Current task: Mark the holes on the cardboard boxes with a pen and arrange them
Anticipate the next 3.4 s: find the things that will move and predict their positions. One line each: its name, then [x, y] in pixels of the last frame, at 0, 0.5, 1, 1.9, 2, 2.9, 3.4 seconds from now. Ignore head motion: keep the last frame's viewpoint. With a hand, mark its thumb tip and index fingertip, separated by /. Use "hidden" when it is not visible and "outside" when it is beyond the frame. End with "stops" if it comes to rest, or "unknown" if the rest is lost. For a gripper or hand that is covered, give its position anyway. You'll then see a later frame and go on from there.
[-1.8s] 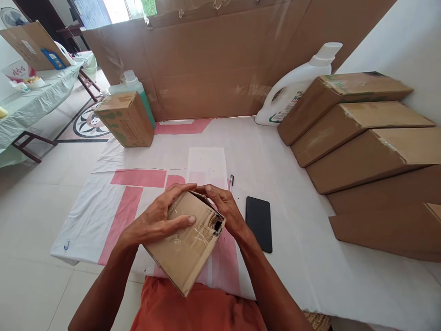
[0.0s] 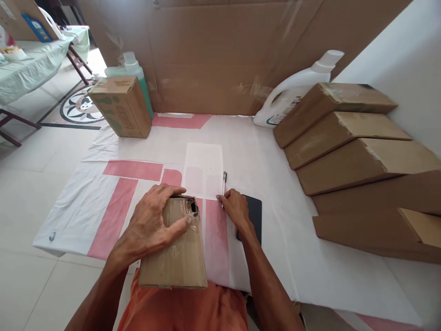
small plain cardboard box: [175, 245] [175, 246] [174, 246] [175, 244] [175, 244] [167, 252] [172, 246]
clear pen with black grip: [224, 188] [252, 219] [256, 217] [216, 210] stops
black smartphone: [253, 219] [253, 219] [253, 219] [253, 219] [252, 216] hidden [257, 211]
left hand: [185, 216]/[186, 194] [192, 228]/[189, 198] [193, 227]/[190, 199] [187, 222]/[187, 196] stops
right hand: [220, 194]/[226, 198] [209, 204]/[206, 205] [207, 211]/[208, 223] [227, 214]/[235, 220] [241, 219]/[249, 221] [252, 220]/[195, 240] [268, 194]/[231, 201]

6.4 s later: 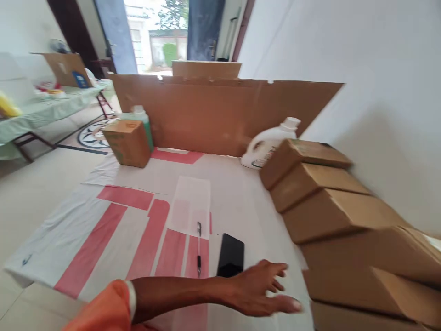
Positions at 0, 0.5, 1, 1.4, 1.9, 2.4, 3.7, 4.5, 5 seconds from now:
green-printed coconut cardboard box: [128, 143] [128, 143] [129, 147] [142, 199] [144, 234] [151, 233] [156, 241] [153, 284] [160, 287]
left hand: [317, 329]/[291, 267] [115, 157]/[110, 155] [117, 159]/[118, 156] [112, 250]/[115, 225] [107, 255]/[118, 226] [110, 249]/[130, 236] [121, 215]/[137, 207] [139, 217]/[145, 209] [158, 222]/[161, 216]

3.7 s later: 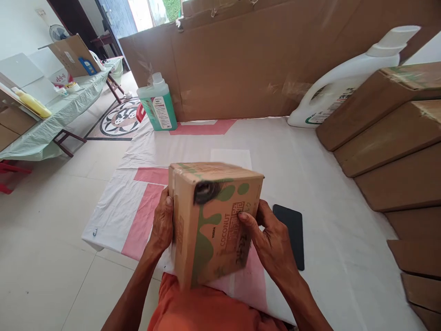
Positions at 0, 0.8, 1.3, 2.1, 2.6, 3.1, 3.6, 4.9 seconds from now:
green-printed coconut cardboard box: [212, 221] [213, 259] [223, 265] [221, 267] [220, 266] [218, 261] [219, 263] [221, 266]
clear pen with black grip: [246, 207] [246, 207] [246, 207] [246, 207] [246, 207] [246, 207] [312, 219] [241, 195]
left hand: [169, 196]/[180, 187] [183, 196]/[186, 188] [206, 200]/[206, 193] [204, 198]/[206, 195] [207, 203]/[207, 194] [202, 207]/[200, 194] [205, 214]/[202, 194] [205, 217]/[200, 196]
right hand: [241, 209]/[239, 208] [208, 200]/[221, 180] [211, 200]/[211, 202] [210, 200]/[210, 202] [221, 197]/[220, 188] [252, 224]/[259, 235] [290, 216]/[286, 217] [221, 196]/[221, 202]

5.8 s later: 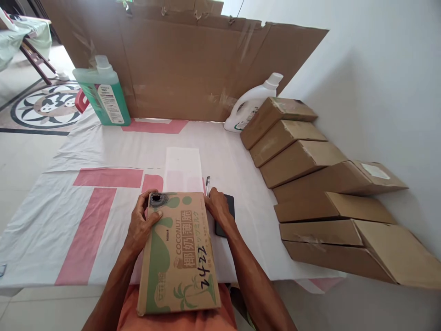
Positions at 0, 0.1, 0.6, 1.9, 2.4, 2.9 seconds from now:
black smartphone: [227, 211] [224, 214] [228, 213] [133, 215] [138, 218] [137, 220]
right hand: [205, 196]/[208, 197] [213, 201]/[218, 201] [221, 209]/[222, 210] [175, 194]/[149, 213] [174, 199]/[150, 215] [183, 200]/[152, 219]

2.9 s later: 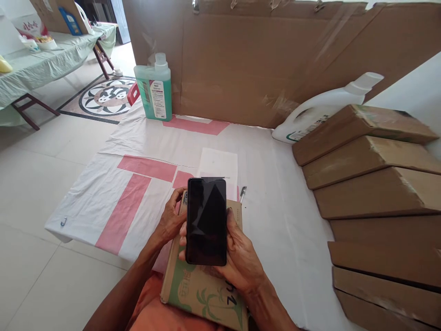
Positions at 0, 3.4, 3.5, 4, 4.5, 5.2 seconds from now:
small plain cardboard box: [389, 297] [389, 297] [389, 297] [389, 297] [389, 297] outside
black smartphone: [207, 221] hidden hidden hidden [269, 238] [269, 238]

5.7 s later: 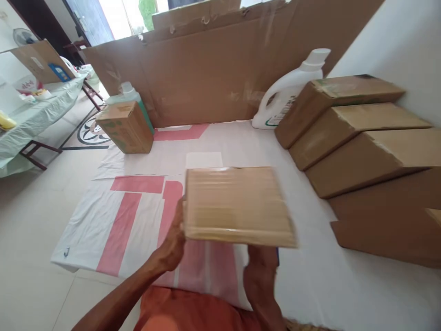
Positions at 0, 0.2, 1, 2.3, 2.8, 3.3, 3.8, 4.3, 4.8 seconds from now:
small plain cardboard box: [236, 206] [178, 200] [172, 195] [162, 223] [165, 226] [182, 231] [185, 228] [186, 227] [184, 230]
clear pen with black grip: [230, 197] [230, 197] [230, 197] [230, 197] [230, 197] [230, 197] [230, 197] [230, 197] [256, 186]
left hand: [184, 224]/[200, 196] [146, 228]/[162, 209] unknown

